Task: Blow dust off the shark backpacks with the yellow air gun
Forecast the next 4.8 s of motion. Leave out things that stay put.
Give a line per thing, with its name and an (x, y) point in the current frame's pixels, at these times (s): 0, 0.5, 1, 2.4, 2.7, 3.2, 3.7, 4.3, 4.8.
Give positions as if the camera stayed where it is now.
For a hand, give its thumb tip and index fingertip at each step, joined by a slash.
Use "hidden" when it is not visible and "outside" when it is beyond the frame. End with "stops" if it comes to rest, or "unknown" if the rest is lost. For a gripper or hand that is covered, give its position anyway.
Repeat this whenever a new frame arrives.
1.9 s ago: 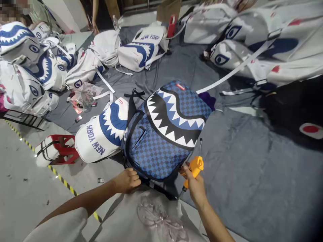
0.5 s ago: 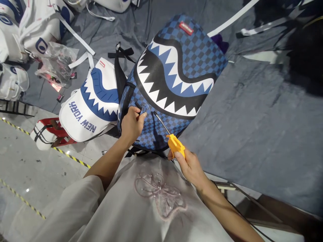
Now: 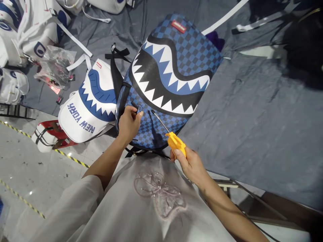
blue checkered shark backpack: (166, 82) (166, 83) (170, 82) (166, 81) (170, 78) (182, 67) (206, 107) (212, 103) (209, 107)
yellow air gun: (176, 143) (176, 139) (178, 136) (175, 140) (203, 147) (207, 132) (269, 156) (256, 164) (166, 157)
left hand: (140, 113)/(136, 112) (140, 112)/(136, 112) (149, 106)/(134, 87) (116, 109)/(117, 110) unknown
right hand: (174, 149)/(169, 150) (173, 143)/(168, 148) (176, 141)/(172, 148) (173, 145)/(172, 153) (198, 154)/(192, 161) (212, 127)/(204, 132) (266, 155)/(250, 151) (249, 171)/(230, 153) (210, 167)/(202, 163)

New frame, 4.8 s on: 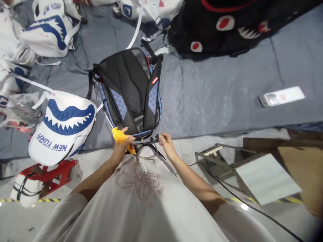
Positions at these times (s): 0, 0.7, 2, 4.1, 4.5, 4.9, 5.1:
blue checkered shark backpack: (130, 93) (103, 69) (96, 95) (131, 117) (123, 87) stops
yellow air gun: (120, 136) outside outside hidden (129, 142) (147, 112) (160, 102)
left hand: (134, 138)/(131, 130) (49, 128)/(37, 109) outside unknown
right hand: (156, 132)/(155, 133) (85, 77)/(97, 78) (53, 47)/(54, 48) (141, 115)/(137, 122) unknown

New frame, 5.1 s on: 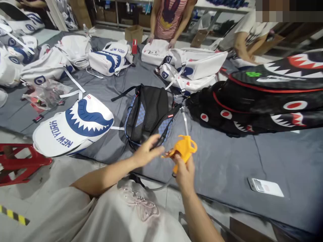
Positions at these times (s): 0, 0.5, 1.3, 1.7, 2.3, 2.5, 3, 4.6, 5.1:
blue checkered shark backpack: (150, 118) (148, 122) (143, 127) (144, 126) (147, 121) (147, 122) (146, 122) (149, 118) (152, 117)
yellow air gun: (184, 149) (170, 136) (153, 127) (177, 130) (184, 125) (184, 153) (151, 160) (147, 175) (156, 186)
left hand: (161, 148)/(158, 134) (136, 138)/(134, 129) (130, 138)/(127, 133) (151, 158)/(153, 142) (155, 140)/(152, 132) (144, 140)/(141, 133) (124, 129)/(132, 134) (135, 144)/(135, 133) (150, 139)/(157, 131)
right hand: (176, 154)/(176, 149) (171, 133)/(170, 142) (154, 121)/(159, 128) (177, 126)/(182, 132) (184, 128)/(189, 131) (181, 157)/(185, 159) (151, 164)/(153, 163) (146, 179)/(148, 181) (152, 186)/(153, 180)

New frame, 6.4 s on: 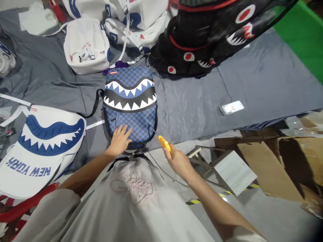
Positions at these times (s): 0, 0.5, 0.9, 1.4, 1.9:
blue checkered shark backpack: (130, 106) (130, 106) (132, 109) (150, 114) (138, 112)
yellow air gun: (164, 143) (164, 146) (177, 154) hidden hidden
left hand: (133, 140)/(135, 131) (129, 143)/(135, 128) (130, 101)/(129, 102) (159, 119)/(155, 119) (144, 100)/(139, 103)
right hand: (162, 150)/(163, 149) (160, 145)/(162, 150) (178, 154)/(169, 156) unknown

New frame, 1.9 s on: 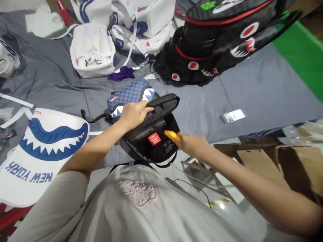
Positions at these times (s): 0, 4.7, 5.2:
blue checkered shark backpack: (144, 118) outside (155, 18)
left hand: (153, 108)/(147, 110) (107, 13)/(112, 9) (137, 40)/(148, 38)

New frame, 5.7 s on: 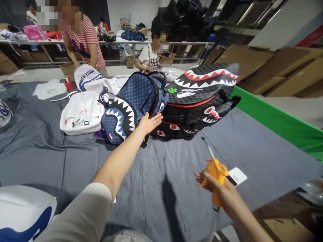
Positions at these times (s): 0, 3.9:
blue checkered shark backpack: (134, 108) outside
yellow air gun: (216, 176) outside
right hand: (202, 173)/(203, 173) outside

